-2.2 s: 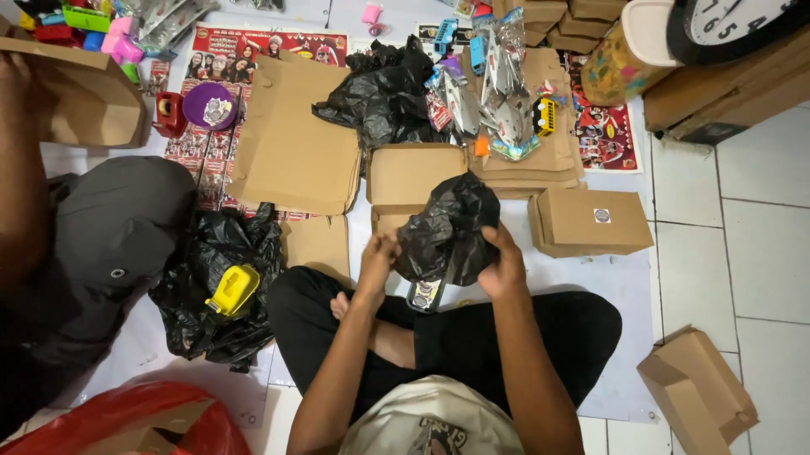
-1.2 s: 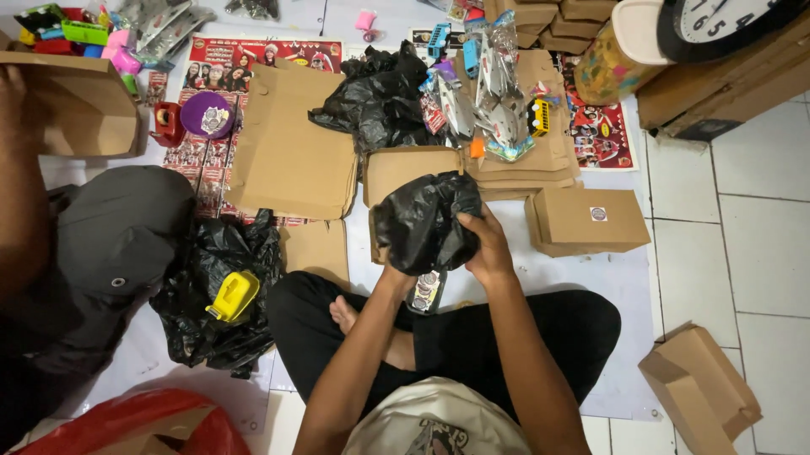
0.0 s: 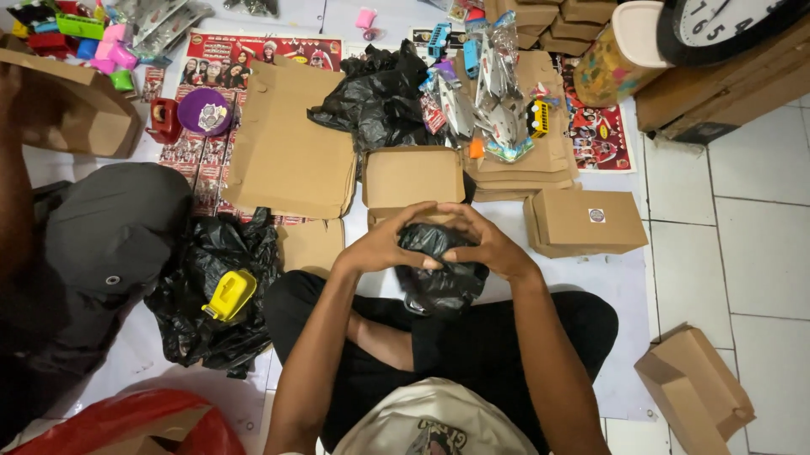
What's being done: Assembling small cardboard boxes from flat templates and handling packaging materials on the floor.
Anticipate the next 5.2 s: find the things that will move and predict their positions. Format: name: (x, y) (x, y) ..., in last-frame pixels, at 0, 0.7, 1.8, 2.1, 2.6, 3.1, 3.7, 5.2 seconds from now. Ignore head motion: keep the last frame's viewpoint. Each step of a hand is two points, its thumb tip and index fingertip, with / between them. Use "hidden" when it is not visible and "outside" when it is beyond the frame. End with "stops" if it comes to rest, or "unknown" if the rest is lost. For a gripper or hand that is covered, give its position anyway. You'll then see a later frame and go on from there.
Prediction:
black plastic bag bundle: (438, 265) (437, 268) (441, 256) (439, 257) (439, 253) stops
left hand: (432, 266)/(434, 202) (434, 259)/(433, 228) (414, 259)/(419, 220) (406, 257)/(416, 222) (403, 250)/(410, 213) (409, 241)/(420, 211) (406, 247)/(415, 208) (422, 243)/(424, 219)
right hand: (440, 258)/(439, 204) (448, 258)/(450, 196) (464, 253)/(460, 221) (474, 255)/(464, 229) (474, 256)/(467, 217) (475, 238)/(466, 221) (473, 240)/(467, 217) (480, 232)/(474, 226)

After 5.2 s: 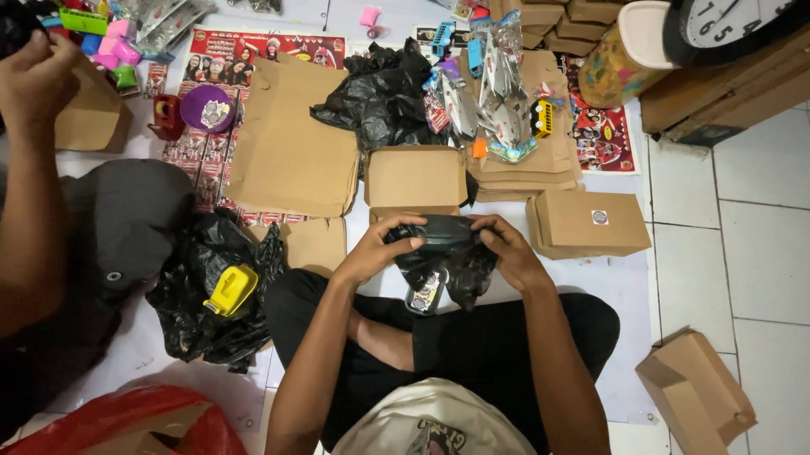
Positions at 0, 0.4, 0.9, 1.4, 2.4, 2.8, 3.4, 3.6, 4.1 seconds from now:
black plastic bag bundle: (442, 249) (444, 251) (443, 249) (446, 247) (448, 236) (449, 236) (438, 219) stops
left hand: (423, 242)/(425, 219) (427, 246)/(428, 226) (426, 248)/(419, 215) (428, 246)/(428, 224) (409, 219)/(422, 209) (424, 234)/(424, 212) (417, 231)/(410, 206) (420, 232)/(411, 206) (427, 236)/(418, 208)
right hand: (481, 232)/(475, 226) (462, 244)/(472, 225) (465, 252)/(464, 216) (467, 252)/(469, 212) (467, 246)/(465, 220) (474, 247)/(482, 203) (491, 234)/(467, 216) (486, 222)/(468, 210) (463, 231)/(475, 220)

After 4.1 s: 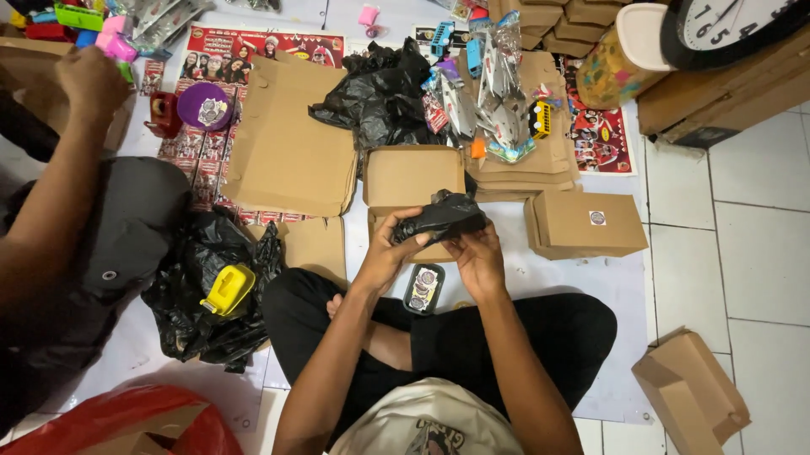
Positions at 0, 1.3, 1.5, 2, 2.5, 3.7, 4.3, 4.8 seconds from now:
black plastic bag bundle: (439, 220) (442, 216) (442, 206) (442, 210) (440, 213) (436, 216) (443, 230) (447, 238)
left hand: (427, 236)/(418, 209) (400, 221)/(394, 195) (400, 225)/(399, 214) (419, 215)/(426, 212) (425, 222)/(426, 220) (426, 231)/(427, 217) (440, 246)/(436, 225) (443, 250)/(440, 224)
right hand: (462, 232)/(474, 221) (467, 228)/(462, 221) (465, 227)/(465, 220) (458, 232)/(452, 229) (460, 233)/(454, 229) (453, 242)/(455, 225) (438, 213)/(440, 207) (447, 219)/(454, 184)

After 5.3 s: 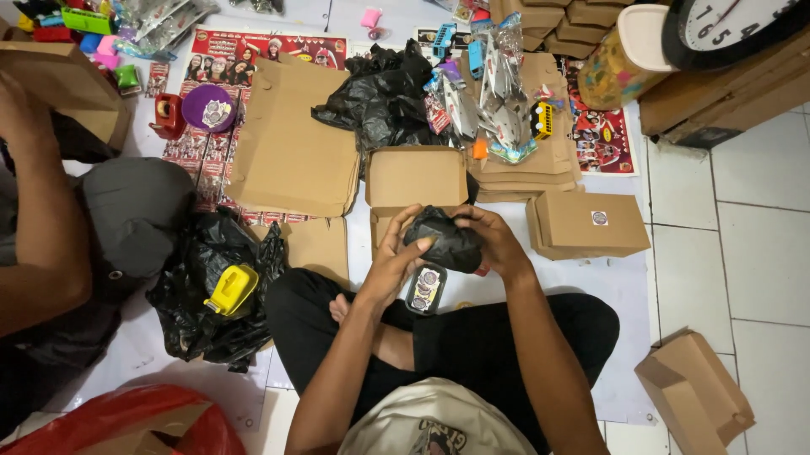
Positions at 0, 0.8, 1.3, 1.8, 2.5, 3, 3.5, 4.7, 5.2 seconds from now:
black plastic bag bundle: (443, 239) (432, 226) (437, 226) (424, 226) stops
left hand: (429, 241)/(418, 206) (418, 224)/(408, 203) (429, 228)/(417, 204) (418, 223)/(409, 208) (413, 221)/(397, 216) (410, 231)/(401, 229) (407, 233)/(402, 216) (411, 238)/(407, 220) (412, 238)/(407, 221)
right hand: (456, 220)/(447, 216) (434, 250)/(436, 231) (446, 239)/(447, 225) (444, 230)/(451, 225) (428, 230)/(439, 225) (432, 232)/(444, 224) (433, 229)/(440, 220) (429, 277)/(429, 272) (434, 286)/(430, 274)

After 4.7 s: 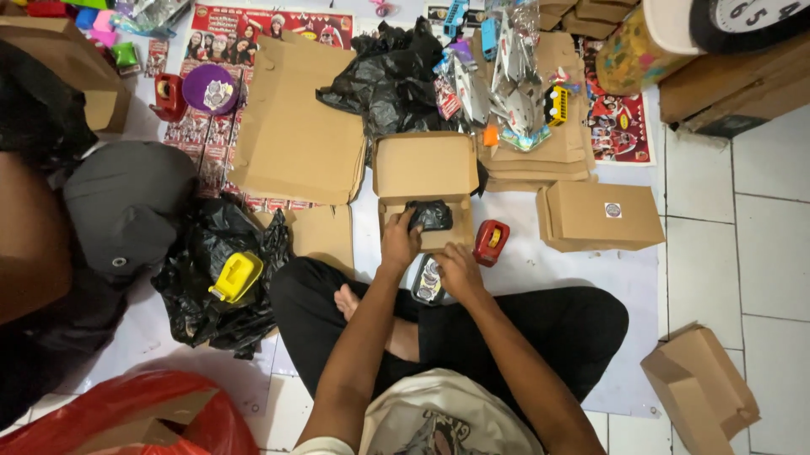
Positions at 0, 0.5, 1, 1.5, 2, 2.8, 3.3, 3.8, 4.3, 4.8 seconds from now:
small white sticker with round logo: hidden hidden hidden (432, 274) (438, 249) (428, 220) stops
right hand: (436, 267)/(436, 262) (441, 276)/(437, 264) (436, 275)/(438, 267) (432, 280)/(439, 272) (442, 247)/(445, 242) (437, 220)/(436, 212) stops

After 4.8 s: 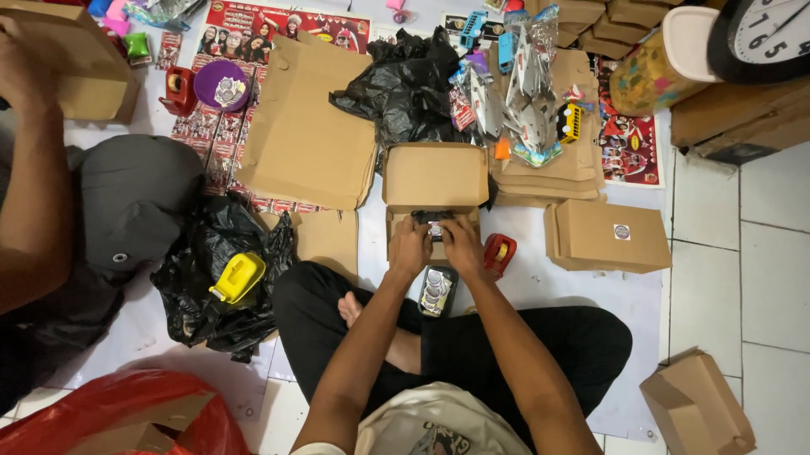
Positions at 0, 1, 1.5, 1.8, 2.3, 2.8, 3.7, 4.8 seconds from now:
brown cardboard box with hinged lid: (434, 202) (435, 203) (439, 214) (442, 234) (439, 232) (437, 228) (435, 228) (432, 215)
left hand: (429, 237)/(430, 229) (399, 196)/(378, 185) (368, 187)/(387, 189) (389, 205)/(393, 210) (405, 233)/(391, 222) (404, 235)/(387, 221) (410, 236)/(387, 221) (414, 226)/(388, 225)
right hand: (444, 230)/(440, 225) (483, 199)/(489, 183) (489, 204)/(493, 189) (495, 229)/(497, 209) (491, 234)/(484, 222) (471, 244)/(481, 223) (473, 244)/(486, 221) (469, 240)/(479, 232)

